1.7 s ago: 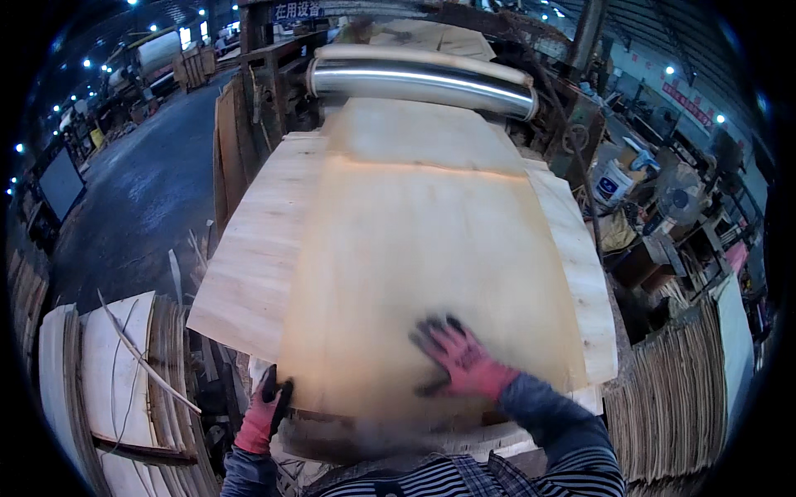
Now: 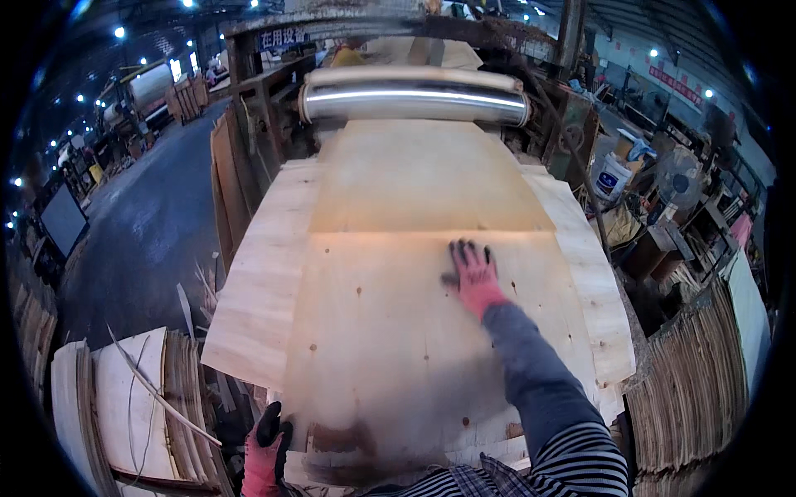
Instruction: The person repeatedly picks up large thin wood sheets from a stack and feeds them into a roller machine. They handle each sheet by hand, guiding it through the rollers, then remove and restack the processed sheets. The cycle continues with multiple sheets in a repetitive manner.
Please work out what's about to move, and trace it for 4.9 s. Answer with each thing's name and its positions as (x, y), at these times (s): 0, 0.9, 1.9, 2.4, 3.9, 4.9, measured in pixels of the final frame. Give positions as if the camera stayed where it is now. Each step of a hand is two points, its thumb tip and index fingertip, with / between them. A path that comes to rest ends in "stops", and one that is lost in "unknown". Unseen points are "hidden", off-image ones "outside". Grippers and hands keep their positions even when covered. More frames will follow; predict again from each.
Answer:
pale veneer sheet with brown end patch: (435, 326) (388, 287) (356, 228) hidden hidden hidden
tan veneer sheet with dark knots: hidden hidden hidden hidden (363, 339) (425, 186)
left hand: (281, 432)/(271, 412) (311, 440)/(305, 421) (307, 437)/(316, 409) (280, 418)/(278, 390) (248, 385)/(255, 340) (301, 442)/(291, 424)
right hand: (446, 283)/(456, 246) (579, 426)/(602, 387) (479, 469)/(474, 419) (565, 484)/(583, 442) (558, 444)/(579, 413) (448, 308)/(457, 275)

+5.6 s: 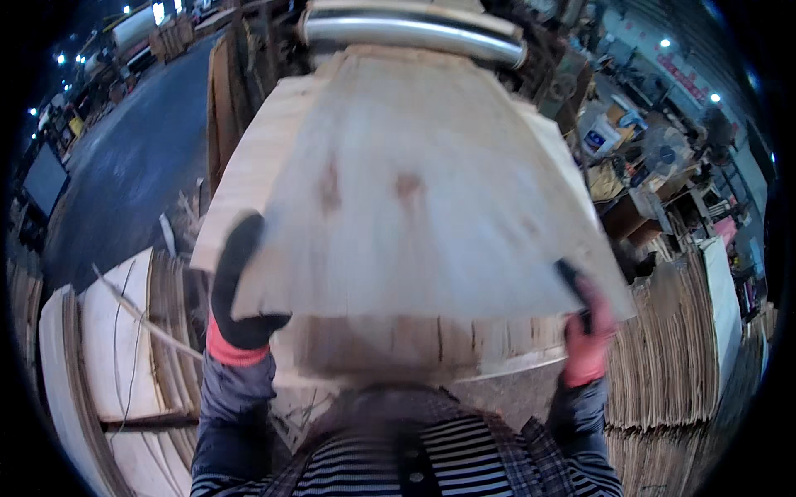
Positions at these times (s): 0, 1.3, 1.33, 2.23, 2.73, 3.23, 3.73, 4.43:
veneer sheet with reddish knots: (423, 168) (392, 70) (392, 70) hidden hidden hidden hidden hidden
cracked veneer sheet with large knots: (429, 344) (412, 192) (411, 196) (385, 157) (446, 100) (408, 76) (399, 56) hidden
veneer sheet with brown streaks and knots: hidden hidden hidden hidden (425, 304) (425, 304) (434, 167) (396, 179)
left hand: (286, 295)/(268, 231) (322, 333)/(315, 316) (322, 332)/(319, 316) (245, 269)/(255, 258) (291, 238)/(313, 236) (348, 339)/(319, 305) (372, 265)/(392, 247) (319, 249)/(312, 265)
right hand: (568, 318)/(579, 282) (454, 301)/(459, 254) (457, 318)/(461, 269) (572, 301)/(590, 266) (524, 238)/(515, 208) (436, 221)/(446, 184) (482, 358)/(480, 310) (485, 354)/(476, 326)

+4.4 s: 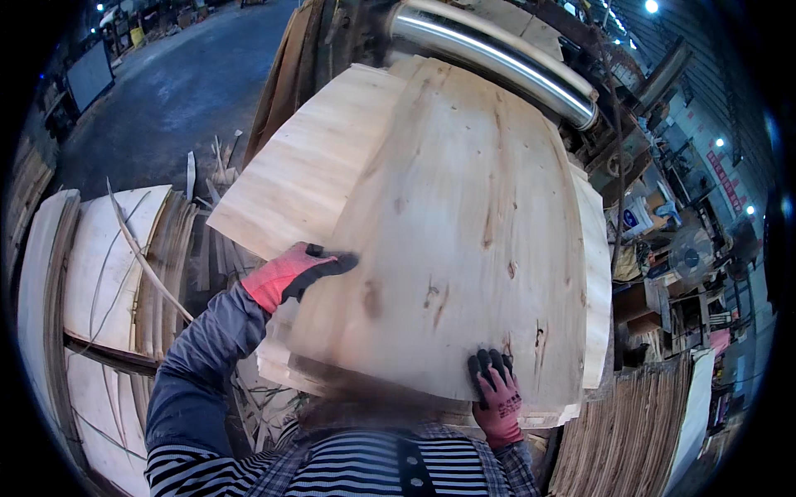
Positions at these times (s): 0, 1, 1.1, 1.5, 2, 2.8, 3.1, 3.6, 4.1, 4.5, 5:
veneer sheet with brown streaks and knots: (454, 217) (498, 177) (494, 158) (503, 125) (478, 90) hidden hidden hidden hidden hidden hidden
tan knotty veneer sheet: hidden (425, 377) (425, 377) (425, 377) (456, 234) (454, 236) (450, 228) (477, 149) (489, 111) hidden hidden
veneer sheet with reddish streaks: hidden hidden hidden hidden hidden hidden hidden (428, 302) (446, 248) (442, 265) (466, 192)
left hand: (352, 262)/(335, 272) (353, 214)/(348, 230) (347, 194)/(348, 199) (317, 272)/(312, 241) (302, 346)/(299, 319) (322, 330)/(320, 287) (358, 348)/(356, 294) (327, 328)/(323, 302) (332, 319)/(333, 287) (315, 250)/(338, 211) (297, 354)/(287, 331)
right hand: (474, 403)/(475, 375) (514, 370)/(517, 338) (520, 331)/(521, 296) (494, 206)/(505, 182) (465, 375)/(475, 340) (444, 421)/(458, 381) (446, 396)/(450, 376) (479, 246)/(489, 216) (451, 401)/(465, 362) (539, 419)/(557, 386) (523, 374)/(551, 332)

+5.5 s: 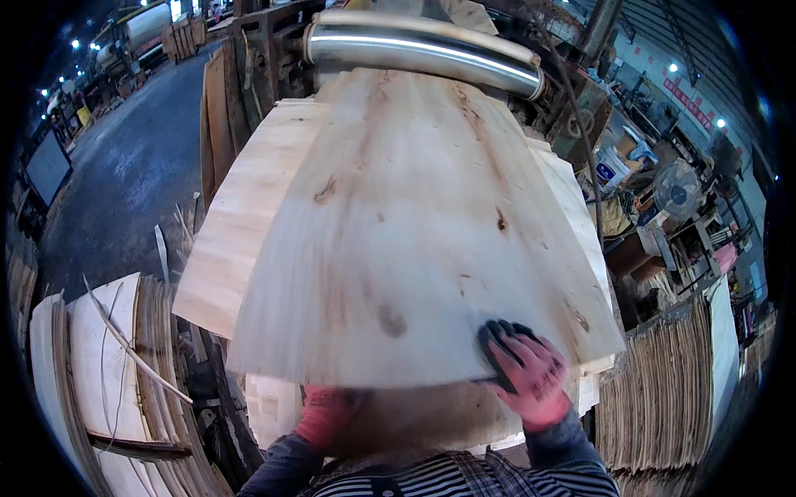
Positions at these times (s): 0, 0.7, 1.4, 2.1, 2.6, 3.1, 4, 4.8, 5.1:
veneer sheet with reddish streaks: (423, 205) (449, 130) (454, 85) hidden hidden hidden hidden hidden hidden
tan veneer sheet with oval knots: (423, 416) (423, 416) (451, 247) (461, 218) (444, 130) (417, 113) hidden hidden hidden
smooth beige veneer sheet: hidden hidden hidden (409, 430) (409, 430) (401, 312) (407, 263) (415, 109) hidden
left hand: (357, 409)/(341, 373) (363, 397)/(338, 358) (361, 392)/(338, 356) (327, 403)/(284, 389) (335, 403)/(318, 365) (309, 410)/(293, 383) (278, 401)/(266, 379) (292, 413)/(278, 388) (319, 450)/(326, 422)
right hand: (488, 386)/(498, 342) (463, 228)/(478, 199) (445, 386)/(451, 348) (470, 389)/(469, 353) (433, 247)/(446, 213) (449, 432)/(468, 395) (479, 427)/(494, 390) (437, 391)/(446, 355) (453, 447)/(452, 422)

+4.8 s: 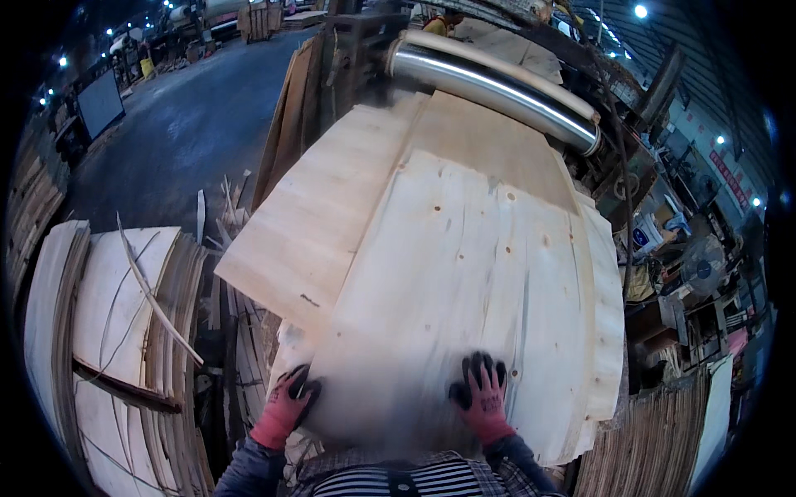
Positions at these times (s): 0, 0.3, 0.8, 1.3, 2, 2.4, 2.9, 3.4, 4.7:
whitish veneer sheet with grey streaks: (454, 292) (468, 282) (458, 287) (499, 190) (479, 154) hidden hidden hidden hidden
cream veneer sheet with grey stripe: hidden hidden hidden (450, 349) (460, 301) (446, 303) (481, 201) (473, 152) hidden
pale veneer sheet with grey streaks and dots: hidden hidden hidden hidden hidden hidden (442, 363) (441, 306) (453, 259)
left hand: (310, 395)/(302, 368) (346, 429)/(357, 404) (330, 408)/(323, 369) (309, 400)/(300, 368) (369, 411)/(388, 381) (315, 423)/(326, 400) (312, 405)/(297, 374) (307, 404)/(297, 374) (318, 396)/(322, 386)
right hand: (454, 401)/(470, 368) (450, 461)/(457, 435) (508, 460)/(533, 430) (488, 282)/(501, 258) (457, 469)/(473, 441) (502, 482)/(520, 460) (488, 316)/(500, 290) (451, 397)/(466, 361) (473, 333)/(494, 309)

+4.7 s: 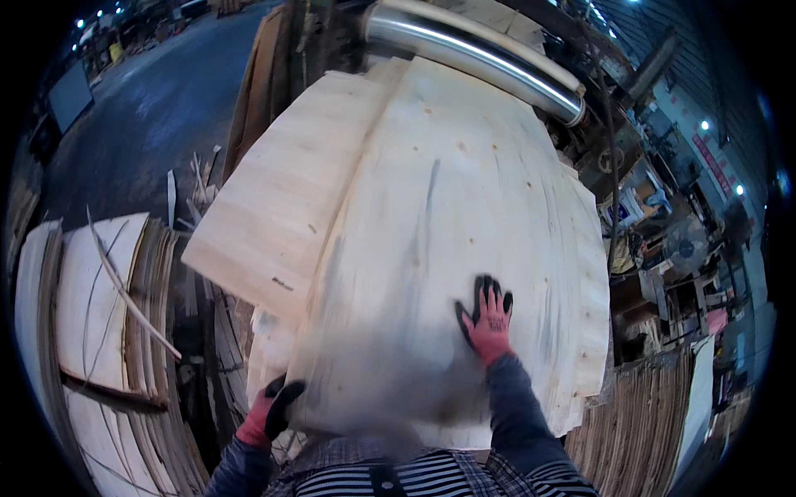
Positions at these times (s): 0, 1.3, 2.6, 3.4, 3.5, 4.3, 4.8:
pale veneer sheet with grey streaks and dots: (442, 236) (468, 268) (513, 120) hidden hidden hidden hidden
pale veneer sheet with grey streaks and dots: hidden hidden (476, 270) (475, 269) (488, 266) (478, 250) (466, 246)
left hand: (301, 389)/(305, 377) (321, 423)/(322, 382) (319, 384)/(305, 356) (289, 412)/(294, 388) (289, 401)/(287, 374) (285, 388)/(288, 363) (305, 373)/(298, 354)
right hand: (462, 313)/(483, 288) (422, 452)/(453, 418) (434, 332)/(455, 298) (470, 466)/(492, 438) (470, 456)/(490, 425) (432, 439)/(445, 412) (413, 425)/(430, 406)

